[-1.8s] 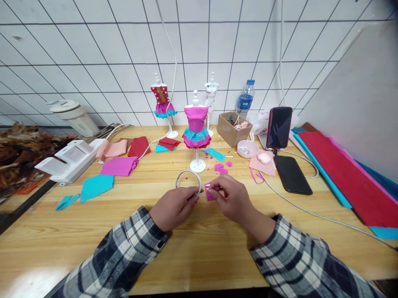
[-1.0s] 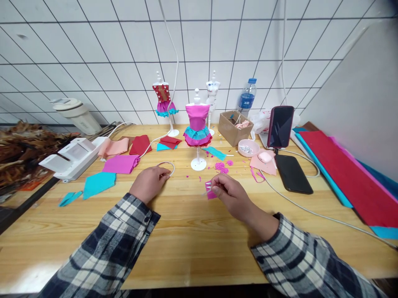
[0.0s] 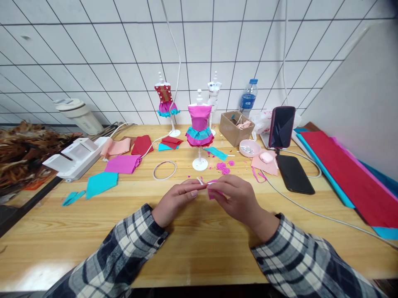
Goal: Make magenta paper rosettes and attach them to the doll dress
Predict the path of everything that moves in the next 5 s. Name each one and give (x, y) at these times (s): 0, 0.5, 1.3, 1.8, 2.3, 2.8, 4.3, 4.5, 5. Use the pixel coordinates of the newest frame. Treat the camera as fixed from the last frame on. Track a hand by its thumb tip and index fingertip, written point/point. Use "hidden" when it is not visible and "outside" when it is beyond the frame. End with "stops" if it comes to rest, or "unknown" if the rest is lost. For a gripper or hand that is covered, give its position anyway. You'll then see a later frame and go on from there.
left hand: (200, 193)/(207, 189) (205, 201)/(212, 196) (203, 196)/(205, 197) (203, 197)/(206, 198) (203, 199)/(207, 200) (205, 207)/(213, 209) (203, 209)/(205, 213) (205, 210)/(205, 213) (205, 197)/(200, 209)
right hand: (214, 189)/(210, 185) (210, 193)/(207, 193) (207, 194)/(205, 194) (208, 196)/(205, 196) (208, 193)/(208, 195) (215, 181)/(217, 183) (210, 201)/(203, 195) (207, 204)/(202, 201) (211, 192)/(210, 197)

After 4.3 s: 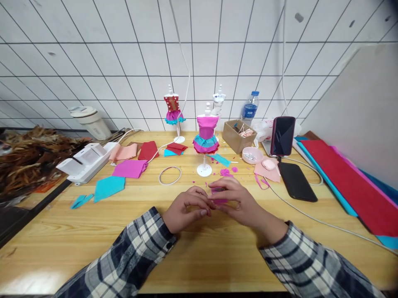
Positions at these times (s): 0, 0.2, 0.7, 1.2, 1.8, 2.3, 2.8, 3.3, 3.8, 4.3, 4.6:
small magenta paper piece: (220, 198) (220, 198) (220, 198) (220, 198) (220, 198) (220, 198) (223, 188) (224, 188) (225, 189) (226, 191) (223, 189)
left hand: (211, 213)/(212, 218) (212, 214)/(212, 218) (213, 202)/(207, 214) (211, 203)/(208, 204) (211, 202)/(204, 213) (209, 196)/(206, 205) (238, 220)/(232, 210) (240, 221)/(236, 213) (238, 222)/(233, 217) (228, 214)/(227, 211) (219, 202)/(221, 205)
right hand: (217, 206)/(210, 200) (214, 209)/(210, 205) (218, 197)/(217, 202) (214, 200)/(213, 204) (221, 201)/(211, 201) (238, 184)/(234, 185) (244, 193)/(243, 195) (244, 194)/(243, 196) (242, 192)/(240, 193) (245, 193)/(243, 196) (240, 189)/(233, 185)

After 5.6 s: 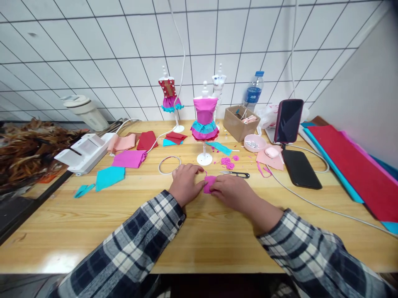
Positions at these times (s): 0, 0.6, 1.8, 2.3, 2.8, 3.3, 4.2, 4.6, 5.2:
left hand: (205, 181)/(203, 174) (209, 192)/(208, 194) (210, 191)/(212, 193) (211, 192)/(214, 193) (211, 192)/(214, 193) (211, 191)/(213, 192) (210, 191)/(209, 194) stops

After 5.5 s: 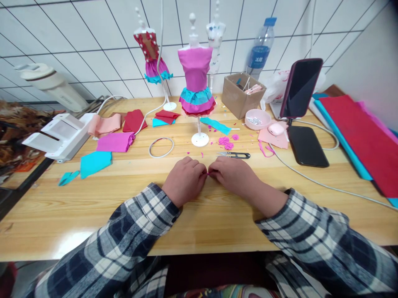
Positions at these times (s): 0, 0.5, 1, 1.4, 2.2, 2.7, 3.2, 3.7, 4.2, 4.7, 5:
small magenta paper piece: (207, 174) (207, 173) (209, 169) (205, 162) (204, 161) (207, 163) (209, 165) stops
left hand: (206, 173)/(203, 176) (207, 174)/(207, 174) (204, 172)/(203, 174) (201, 168)/(199, 171) (203, 166)/(199, 171) (205, 168)/(202, 173) (205, 171)/(203, 174) (206, 173)/(206, 175) (204, 169)/(204, 172) (204, 171)/(204, 173) (205, 172)/(205, 173)
right hand: (212, 172)/(212, 175) (214, 173)/(213, 175) (231, 156)/(229, 155) (243, 163)/(242, 163) (221, 167)/(222, 171) (208, 176)/(209, 179) (210, 172)/(213, 176) (212, 173)/(214, 176) (213, 170)/(208, 173) (211, 171)/(216, 175) (211, 171)/(215, 175)

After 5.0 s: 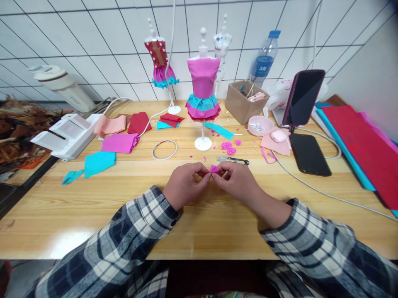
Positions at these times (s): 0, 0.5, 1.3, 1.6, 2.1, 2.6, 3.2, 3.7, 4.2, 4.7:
small magenta paper piece: (214, 169) (215, 170) (213, 166) (219, 188) (219, 191) (210, 164) (210, 162) (212, 164) (211, 166) (211, 168)
left hand: (208, 176)/(208, 178) (209, 176)/(210, 176) (207, 170)/(209, 171) (207, 183)/(216, 187) (211, 188)/(215, 189) (211, 168)/(209, 173) (210, 167)/(209, 173) (210, 168)/(209, 172) stops
right hand: (214, 176)/(218, 180) (214, 176)/(218, 180) (214, 173)/(214, 171) (217, 180)/(214, 168) (222, 173)/(218, 166) (229, 166)/(217, 164) (218, 171)/(208, 169) (219, 171)/(209, 170) (217, 174)/(208, 173) (220, 175)/(208, 175)

